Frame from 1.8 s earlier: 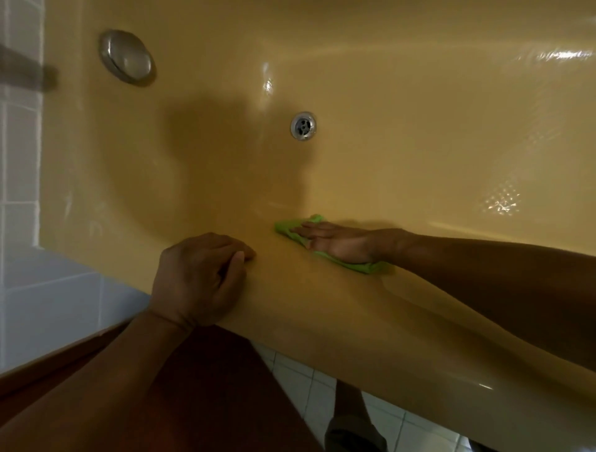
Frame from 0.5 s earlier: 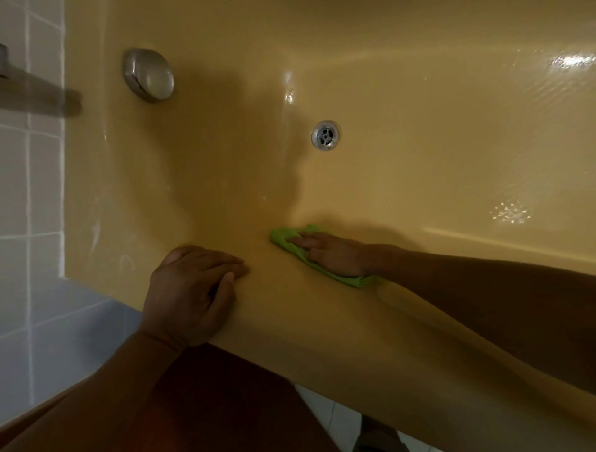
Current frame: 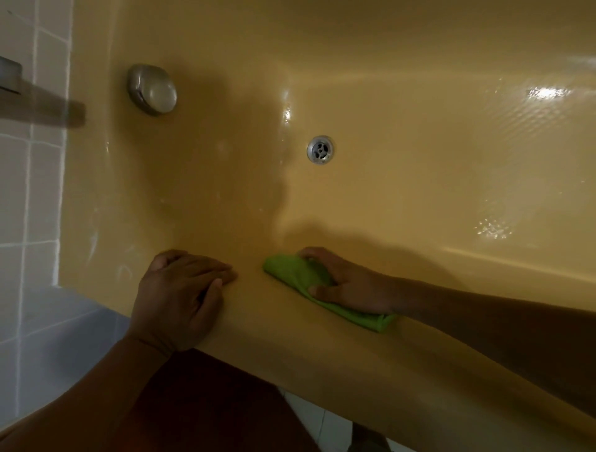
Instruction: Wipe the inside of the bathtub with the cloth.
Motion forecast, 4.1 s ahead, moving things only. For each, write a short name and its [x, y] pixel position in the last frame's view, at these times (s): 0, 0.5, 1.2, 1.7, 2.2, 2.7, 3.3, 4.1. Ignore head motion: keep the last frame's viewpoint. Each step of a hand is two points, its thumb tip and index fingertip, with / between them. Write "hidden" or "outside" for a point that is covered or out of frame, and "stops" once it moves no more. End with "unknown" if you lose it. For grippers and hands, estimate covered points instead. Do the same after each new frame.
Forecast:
green cleaning cloth: [321, 290] [331, 288] [266, 257] [269, 244] [326, 272] [269, 251] [278, 270] [203, 235]
left hand: [218, 277]/[232, 273] [218, 277]/[232, 275] [207, 272]/[220, 272] [200, 267]/[215, 271] [192, 265]/[207, 266] [177, 258]/[195, 254] [163, 253]/[179, 243] [139, 238]/[115, 185]
right hand: [306, 291]/[297, 256] [337, 289]/[318, 284] [262, 260]/[253, 242] [257, 246]/[250, 233] [321, 275]/[304, 258] [256, 254]/[250, 239] [268, 274]/[256, 255] [182, 240]/[183, 213]

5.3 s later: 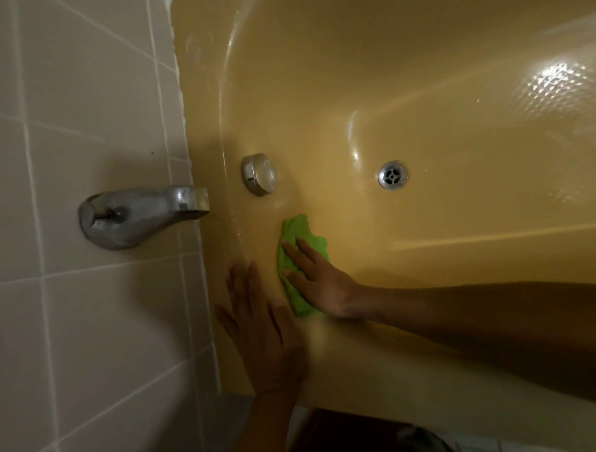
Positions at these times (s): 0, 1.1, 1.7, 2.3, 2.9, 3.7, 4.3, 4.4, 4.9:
green cleaning cloth: [303, 263] [302, 236] [333, 266] [286, 262] [288, 238] [303, 244] [280, 244] [286, 249] [300, 238]
left hand: [273, 300]/[249, 264] [263, 286]/[239, 252] [259, 280]/[235, 245] [221, 232]/[189, 182] [208, 185]/[197, 180] [205, 182]/[197, 190] stops
right hand: [284, 273]/[282, 241] [284, 239]/[287, 215] [317, 271]/[315, 246] [265, 271]/[267, 232] [265, 234]/[272, 214] [276, 237]/[284, 227] [255, 246]/[267, 212] [261, 251]/[270, 219] [272, 231]/[285, 217]

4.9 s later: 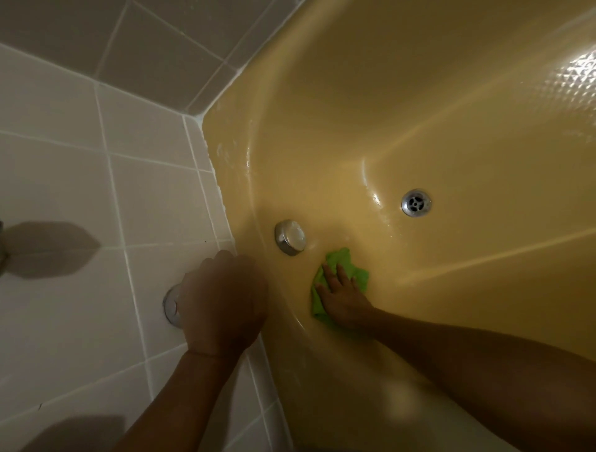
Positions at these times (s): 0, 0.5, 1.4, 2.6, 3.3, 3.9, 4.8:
green cleaning cloth: [338, 284] [348, 317] [329, 226] [308, 189] [307, 184] [308, 183] [298, 143]
left hand: [250, 262]/[246, 272] [273, 245]/[267, 247] [273, 187]/[245, 141] [267, 171]/[246, 139] [261, 162]/[245, 132] [264, 155]/[245, 123] [254, 125]/[246, 92]
right hand: [311, 284]/[321, 266] [328, 317]/[326, 305] [311, 224]/[315, 214] [288, 180]/[299, 172] [285, 174]/[304, 161] [287, 182]/[304, 161] [276, 149]/[294, 124]

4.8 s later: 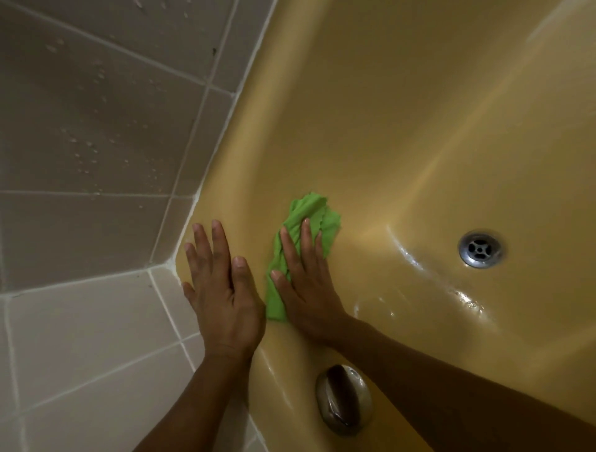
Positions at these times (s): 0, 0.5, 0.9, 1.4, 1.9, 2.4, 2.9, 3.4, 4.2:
green cleaning cloth: [301, 249] [359, 240] [333, 173] [328, 190] [330, 89] [389, 119] [425, 7] [382, 104] outside
left hand: [234, 258]/[210, 223] [246, 230]/[215, 186] [246, 225]/[217, 181] [243, 222]/[220, 174] [247, 217]/[222, 169] [253, 212]/[229, 162] [287, 150]/[266, 78] [304, 112]/[294, 37] [367, 11]/outside
right hand: [276, 270]/[287, 227] [335, 237]/[354, 220] [311, 154]/[348, 136] [305, 193]/[336, 162] [291, 112]/[319, 58] [361, 129]/[392, 88] [381, 35]/outside [336, 142]/[363, 101] [438, 1]/outside

